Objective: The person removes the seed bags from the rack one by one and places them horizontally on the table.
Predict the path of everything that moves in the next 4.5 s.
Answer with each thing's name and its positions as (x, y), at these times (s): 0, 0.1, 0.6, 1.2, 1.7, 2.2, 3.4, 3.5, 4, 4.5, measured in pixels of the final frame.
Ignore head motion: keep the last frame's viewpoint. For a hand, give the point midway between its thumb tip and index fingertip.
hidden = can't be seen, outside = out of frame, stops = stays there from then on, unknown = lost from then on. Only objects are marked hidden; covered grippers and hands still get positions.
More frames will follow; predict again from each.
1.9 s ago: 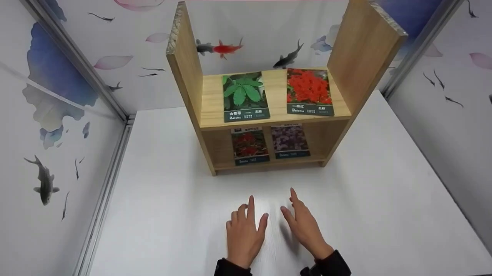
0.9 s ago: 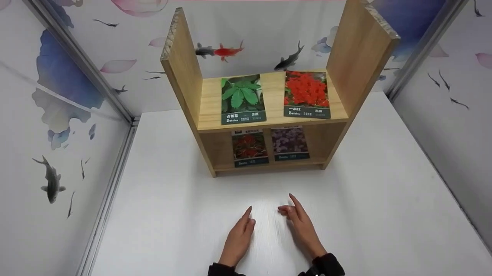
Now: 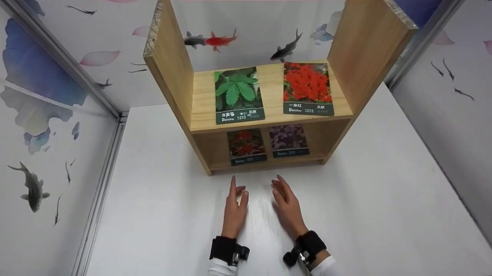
seed bag with red flowers and green leaves: (246, 143) (246, 143) (246, 143) (246, 143) (246, 143) (245, 142) (245, 151) (245, 153) (245, 162) (248, 173)
left hand: (244, 185) (243, 182) (239, 173) (237, 166) (235, 160) (235, 158) (234, 166) (234, 168) (234, 177) (238, 188)
right hand: (279, 184) (277, 182) (272, 171) (270, 163) (269, 158) (268, 155) (267, 165) (267, 167) (267, 175) (271, 182)

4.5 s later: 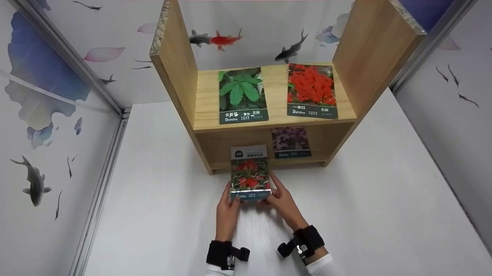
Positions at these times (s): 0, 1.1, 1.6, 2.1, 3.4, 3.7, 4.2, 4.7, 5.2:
seed bag with red flowers and green leaves: (250, 173) (239, 197) (229, 201) (221, 206) (205, 205) (202, 205) stops
left hand: (239, 188) (228, 212) (218, 215) (207, 219) (193, 218) (192, 218) (195, 215) (197, 215) (203, 215)
right hand: (272, 183) (263, 205) (253, 210) (243, 216) (225, 211) (222, 211) (219, 211) (221, 214) (228, 215)

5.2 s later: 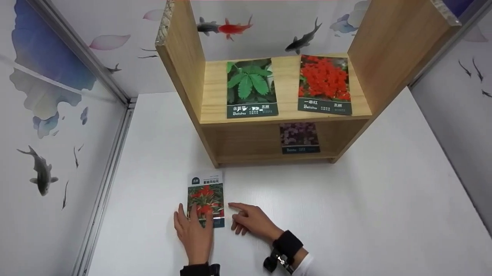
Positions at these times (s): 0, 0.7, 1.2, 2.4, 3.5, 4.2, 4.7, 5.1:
left hand: (208, 209) (227, 201) (240, 197) (278, 182) (284, 165) (284, 159) (286, 153) (288, 149)
right hand: (234, 210) (255, 209) (278, 194) (323, 175) (326, 157) (328, 150) (326, 146) (323, 144)

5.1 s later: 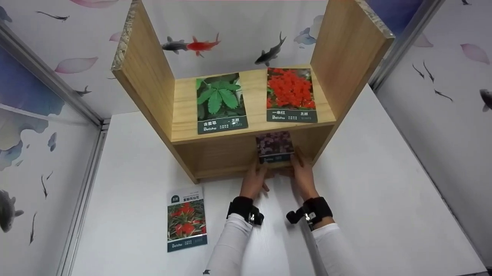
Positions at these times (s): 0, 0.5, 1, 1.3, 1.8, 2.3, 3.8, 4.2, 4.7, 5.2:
seed bag with pink-purple flowers: (274, 143) (274, 143) (273, 144) (271, 148) (271, 152) (271, 157) (258, 172) (254, 177) (249, 185) (245, 191)
left hand: (265, 158) (262, 157) (260, 160) (260, 164) (256, 166) (256, 171) (244, 189) (240, 195) (233, 202) (230, 210)
right hand: (298, 151) (294, 152) (293, 155) (292, 160) (292, 166) (293, 169) (280, 184) (275, 188) (271, 194) (268, 201)

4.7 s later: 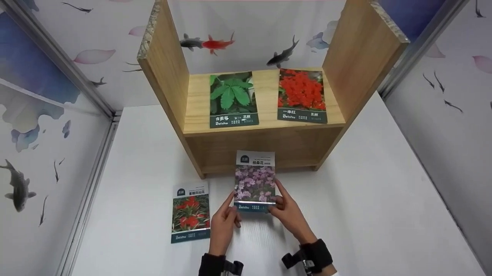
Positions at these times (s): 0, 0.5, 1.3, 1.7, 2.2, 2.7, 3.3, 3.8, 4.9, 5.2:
seed bag with pink-purple flowers: (255, 182) (250, 188) (242, 193) (238, 198) (235, 202) (233, 204) (230, 205) stops
left hand: (239, 198) (235, 205) (228, 211) (226, 215) (223, 221) (220, 223) (219, 221) stops
right hand: (276, 193) (272, 199) (266, 204) (262, 208) (259, 211) (258, 214) (254, 214) (252, 215) stops

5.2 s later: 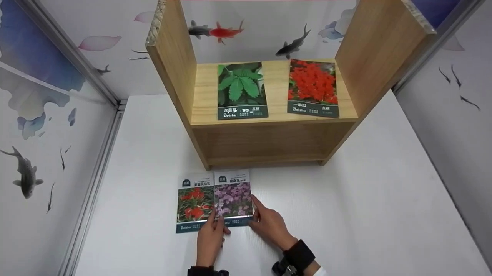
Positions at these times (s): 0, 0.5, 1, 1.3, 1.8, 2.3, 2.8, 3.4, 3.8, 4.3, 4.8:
left hand: (222, 212) (223, 213) (224, 212) (227, 211) (236, 203) (251, 194) (268, 179) (282, 158) (290, 144) (292, 133) (293, 126)
right hand: (255, 208) (256, 209) (258, 203) (266, 199) (286, 187) (301, 181) (318, 169) (337, 149) (343, 134) (344, 127) (345, 119)

